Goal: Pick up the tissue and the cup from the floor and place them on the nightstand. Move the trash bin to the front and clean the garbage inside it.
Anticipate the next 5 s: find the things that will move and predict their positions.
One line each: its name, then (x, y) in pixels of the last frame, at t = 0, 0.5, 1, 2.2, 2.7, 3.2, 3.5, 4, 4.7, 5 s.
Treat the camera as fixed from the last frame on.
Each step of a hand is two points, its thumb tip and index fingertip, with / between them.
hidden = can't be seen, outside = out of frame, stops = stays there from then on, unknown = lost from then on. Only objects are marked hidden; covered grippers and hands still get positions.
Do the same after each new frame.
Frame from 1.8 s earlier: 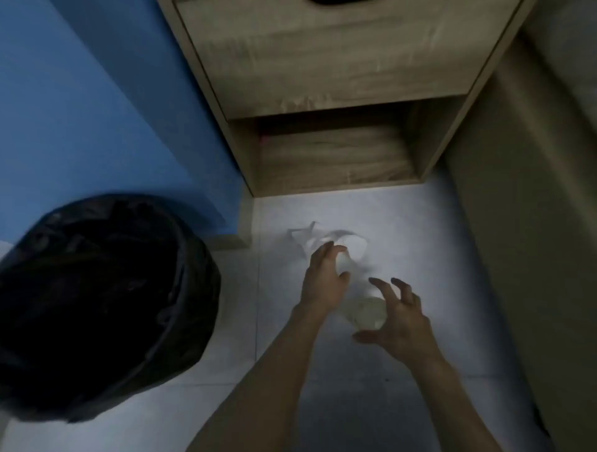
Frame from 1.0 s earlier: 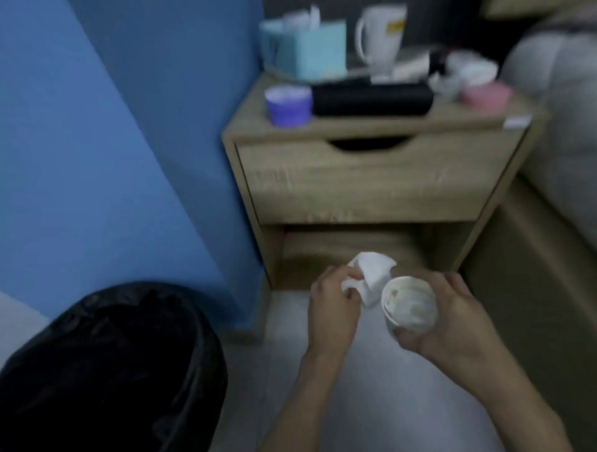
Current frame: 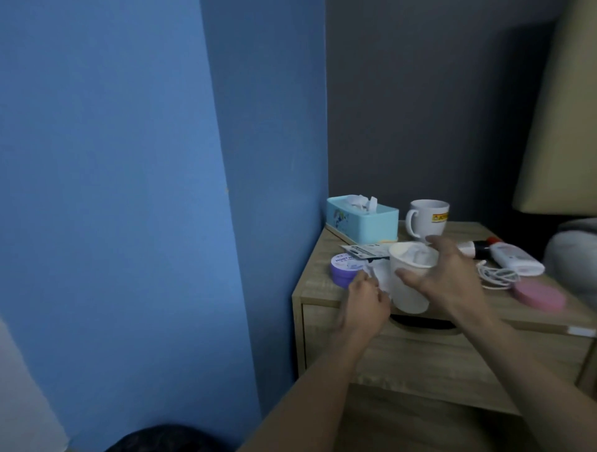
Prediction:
crumpled white tissue: (378, 275) (379, 275) (368, 258) stops
white paper cup: (410, 277) (410, 270) (411, 262) stops
trash bin with black liner: (168, 441) (168, 441) (168, 441) (168, 441) (168, 441) (168, 441) (168, 441) (168, 441) (168, 441) outside
left hand: (375, 290)/(373, 290) (376, 287)/(373, 282) (385, 279)/(373, 272) outside unknown
right hand: (398, 272)/(426, 238) (399, 283)/(427, 239) (399, 273)/(427, 232) outside unknown

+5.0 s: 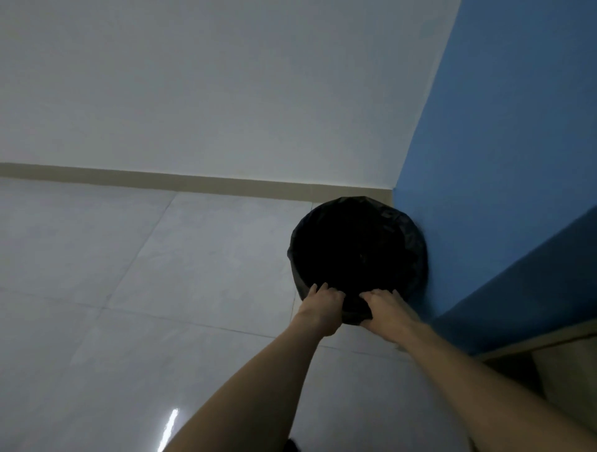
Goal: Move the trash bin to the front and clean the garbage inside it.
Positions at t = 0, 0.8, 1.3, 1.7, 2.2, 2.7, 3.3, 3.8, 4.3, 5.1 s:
crumpled white tissue: outside outside outside outside outside outside outside outside outside (363, 442)
trash bin with black liner: (357, 258) (369, 387) outside outside stops
left hand: (335, 310)/(342, 296) outside outside outside outside outside outside outside outside outside
right hand: (366, 318)/(361, 303) outside outside unknown

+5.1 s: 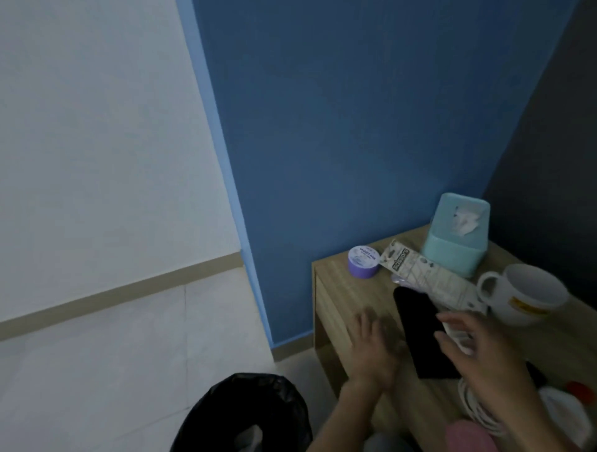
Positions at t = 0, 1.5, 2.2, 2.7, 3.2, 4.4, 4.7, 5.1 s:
trash bin with black liner: (243, 419) (243, 419) (243, 419) outside outside (218, 328) (207, 329) (211, 333)
scissors blister package: (433, 279) (348, 292) (244, 409) outside outside (233, 340) stops
left hand: (398, 344)/(379, 314) (332, 302)/(333, 296) (220, 423)/(222, 424) outside outside (168, 356)/(170, 354) (176, 373)/(158, 369) (329, 362)/(317, 344)
right hand: (435, 335)/(432, 319) (367, 312)/(365, 311) (290, 391)/(294, 361) (282, 439)/(293, 421) (283, 435)/(295, 417) (250, 318)/(260, 308) (268, 328)/(275, 313) (369, 355)/(369, 327)

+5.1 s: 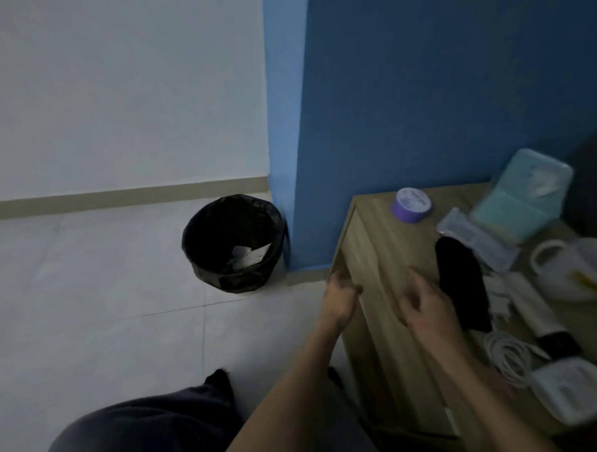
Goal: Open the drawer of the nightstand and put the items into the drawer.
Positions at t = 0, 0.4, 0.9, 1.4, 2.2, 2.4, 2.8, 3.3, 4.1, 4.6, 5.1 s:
wooden nightstand drawer: (378, 308) (378, 308) (380, 311) (369, 329) (346, 320) stops
long black case: (463, 282) (463, 282) (463, 282) (463, 282) (463, 282) (466, 278) (455, 281) (420, 305) (335, 355) (323, 372) (326, 369)
round pink container: hidden (506, 387) (506, 387) (506, 387) (506, 387) (500, 393) (484, 387) (451, 386) (379, 373) (358, 389) (356, 382)
left hand: (358, 291)/(346, 273) (393, 317)/(378, 302) (391, 316)/(378, 303) (351, 323)/(340, 308) (445, 308)/(447, 274) (487, 329)/(484, 291) (479, 317)/(461, 300) (439, 329)/(400, 302) (352, 387)/(310, 356) (339, 398)/(315, 378) (336, 385)/(320, 372)
right hand: (402, 293)/(407, 267) (405, 313)/(406, 290) (404, 317)/(407, 291) (403, 307)/(407, 276) (492, 377)/(492, 360) (482, 410)/(496, 372) (466, 421)/(476, 370) (444, 416)/(449, 371) (383, 434)/(384, 382) (360, 383)/(361, 369) (358, 388)/(360, 360)

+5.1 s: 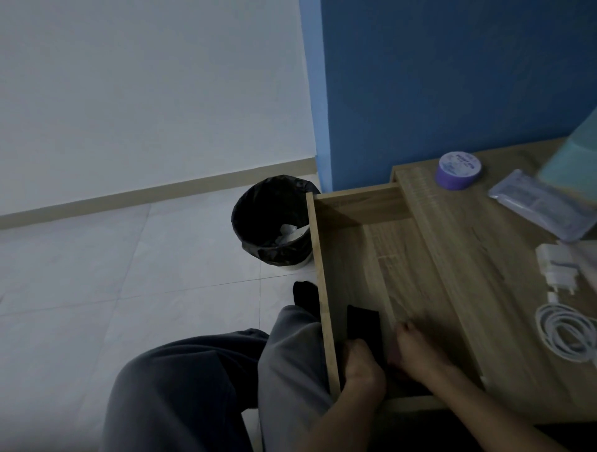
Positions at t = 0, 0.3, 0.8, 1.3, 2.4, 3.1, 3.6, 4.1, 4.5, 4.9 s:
long black case: (365, 337) (382, 335) stops
round pink container: (396, 352) (418, 361) stops
white charger plug: (558, 267) (558, 267) (558, 255) (502, 252) (356, 263) (354, 278) stops
white bottle with red cap: outside outside outside outside (392, 281) (377, 275) (387, 279) stops
flat white wipes packet: (543, 206) (543, 206) (543, 206) (543, 206) (543, 206) (543, 206) (543, 206) (543, 206) (532, 208) (504, 228)
cream tube with black cap: (587, 263) (587, 263) (587, 263) (587, 263) (587, 263) (587, 263) (587, 263) (587, 263) outside outside
left hand: (369, 348)/(354, 336) (453, 297)/(434, 275) (595, 298)/(589, 264) (520, 272)/(527, 253) (375, 282)/(355, 267) (373, 263)/(370, 280) (374, 244)/(367, 246) (566, 243)/(575, 215) (543, 226)/(557, 200) (527, 240)/(529, 212)
right hand: (393, 355)/(398, 330) (474, 349)/(471, 329) outside (587, 371)/outside (380, 297)/(386, 266) (365, 287)/(366, 279) (388, 276)/(388, 247) outside outside (595, 295)/outside

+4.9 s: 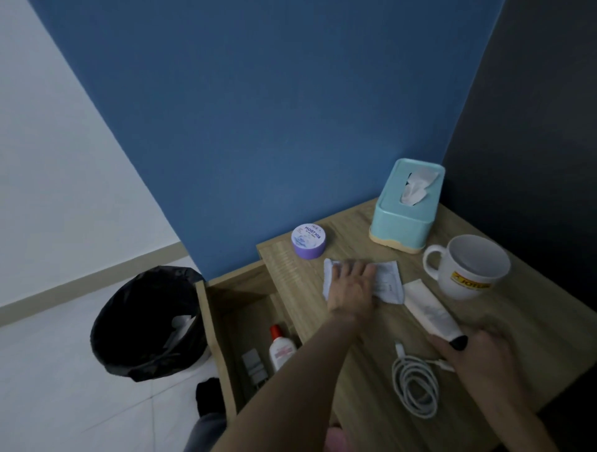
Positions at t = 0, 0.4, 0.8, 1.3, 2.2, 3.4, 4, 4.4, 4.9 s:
flat white wipes packet: (364, 281) (331, 305) (286, 374) (241, 388) (229, 329) (237, 345) stops
cream tube with black cap: (434, 313) (416, 314) (307, 340) (267, 376) (257, 319) (274, 325) stops
coiled white cable: (416, 384) (416, 384) (416, 384) (416, 384) (416, 384) (416, 384) (419, 381) (418, 381) (408, 370)
left hand: (375, 295)/(371, 268) (357, 317)/(315, 287) (293, 357)/(250, 356) (225, 373)/(212, 370) (221, 321)/(224, 322) (407, 352)/(396, 322) (448, 406)/(415, 352) (431, 401)/(416, 351) (347, 300)/(338, 278)
right hand: (429, 338)/(460, 360) (403, 328)/(438, 366) (292, 369)/(329, 368) (259, 437)/(285, 424) (252, 331)/(270, 341) (417, 393)/(447, 368) (415, 406)/(430, 386) (417, 406)/(430, 389) (376, 358)/(400, 329)

